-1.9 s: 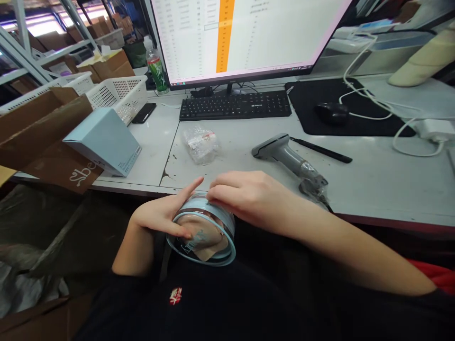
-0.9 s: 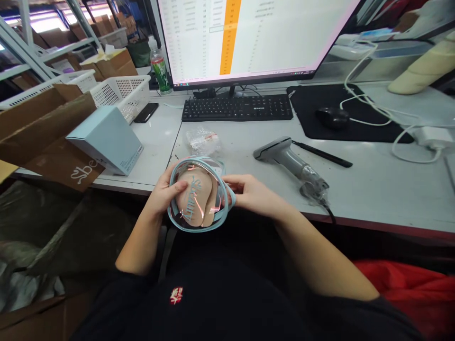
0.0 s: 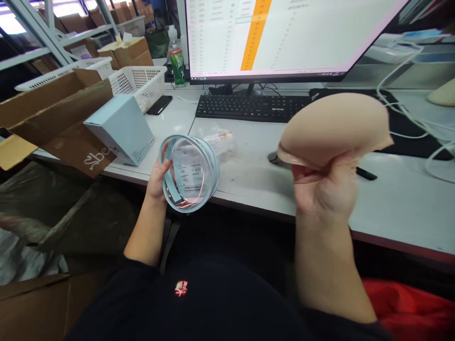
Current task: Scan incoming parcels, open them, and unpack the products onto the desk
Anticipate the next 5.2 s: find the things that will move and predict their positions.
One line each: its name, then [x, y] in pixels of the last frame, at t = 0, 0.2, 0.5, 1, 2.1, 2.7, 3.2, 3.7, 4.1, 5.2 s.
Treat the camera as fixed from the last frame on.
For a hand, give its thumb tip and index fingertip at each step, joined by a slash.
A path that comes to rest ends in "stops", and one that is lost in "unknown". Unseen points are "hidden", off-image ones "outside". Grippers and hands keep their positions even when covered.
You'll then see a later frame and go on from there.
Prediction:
light blue oval zip case: [189, 173] [178, 158] [171, 144] [171, 144] [171, 144] [171, 144] [171, 144] [164, 142] [202, 170] [209, 167]
beige adhesive bra: [334, 131] [307, 142] [265, 153] [227, 175] [245, 187] [228, 192] [261, 171] [268, 173] [282, 163] [249, 163]
left hand: [173, 157]/[175, 142] [162, 144]/[166, 135] [177, 152]/[159, 126] [220, 173]/[225, 156] [203, 170]/[232, 177] [208, 164]/[217, 162] [223, 167]/[208, 133] [171, 151]/[173, 143] [175, 160]/[181, 159] [215, 175]/[207, 161]
right hand: [337, 146]/[323, 140] [314, 148]/[300, 144] [281, 153]/[260, 152] [226, 198]/[233, 156] [300, 167]/[290, 161] [234, 215]/[233, 180] [269, 179]/[266, 167] [288, 176]/[272, 172] [306, 171]/[289, 158] [272, 166]/[262, 155]

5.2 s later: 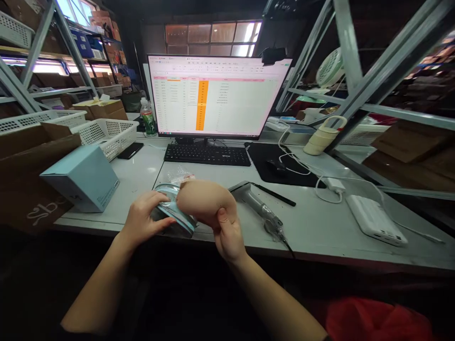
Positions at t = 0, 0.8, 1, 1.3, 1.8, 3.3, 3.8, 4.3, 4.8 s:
light blue oval zip case: [173, 208] [174, 209] [178, 205] [176, 206] [188, 205] [186, 191] [183, 203] [186, 208] [177, 207]
beige adhesive bra: [206, 202] [198, 207] [197, 207] [185, 200] [190, 197] hidden hidden hidden hidden
left hand: [179, 215]/[173, 202] [180, 218]/[173, 202] [181, 220]/[177, 205] [182, 219]/[181, 200] [191, 219]/[189, 203] [156, 196]/[161, 175] [162, 208]/[136, 187] [171, 204]/[150, 181] [165, 197]/[156, 188]
right hand: [221, 203]/[215, 193] [212, 215]/[203, 198] [211, 217]/[202, 201] [190, 212]/[191, 199] [200, 208]/[200, 211] [207, 213]/[216, 185] [202, 225]/[205, 231] [206, 234]/[204, 243] [214, 223]/[214, 229]

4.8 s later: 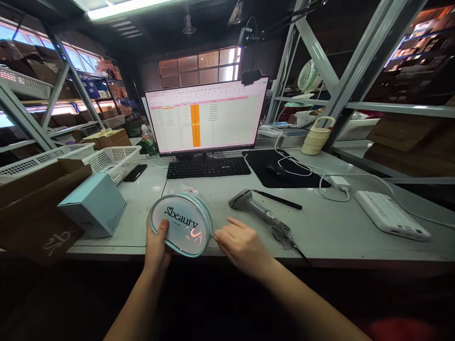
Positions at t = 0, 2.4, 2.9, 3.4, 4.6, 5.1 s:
light blue oval zip case: [180, 224] [158, 181] [164, 177] [164, 178] stops
left hand: [167, 216]/[158, 208] [148, 189]/[149, 188] [154, 191]/[155, 188] [149, 192]/[149, 190] [144, 192]/[142, 186] [148, 190]/[147, 185]

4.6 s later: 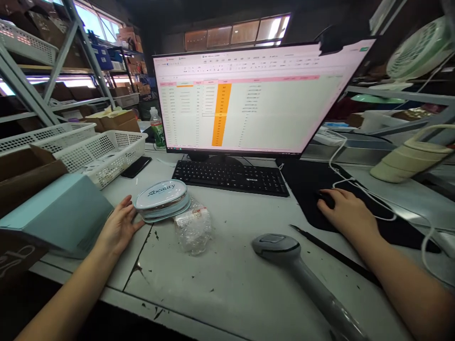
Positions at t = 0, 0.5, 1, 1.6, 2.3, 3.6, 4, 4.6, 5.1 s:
light blue oval zip case: [162, 200] [163, 200] [163, 201] [163, 200] [157, 220] [207, 302] stops
left hand: [133, 205]/[133, 196] [138, 204]/[139, 196] [140, 204]/[139, 199] [140, 204]/[139, 199] [135, 208]/[127, 215] [199, 208]/[200, 201] [193, 201]/[197, 202] [198, 194]/[191, 176] [198, 190]/[192, 173]

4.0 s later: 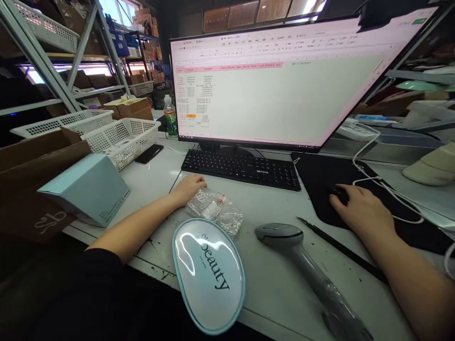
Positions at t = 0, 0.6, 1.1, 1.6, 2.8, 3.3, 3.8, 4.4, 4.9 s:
left hand: [201, 187]/[206, 188] [207, 182]/[202, 163] [208, 177]/[202, 161] [207, 177]/[203, 163] [204, 176]/[201, 161] [209, 179]/[203, 160] [211, 178]/[208, 162] [208, 178]/[207, 164] [206, 179]/[207, 165]

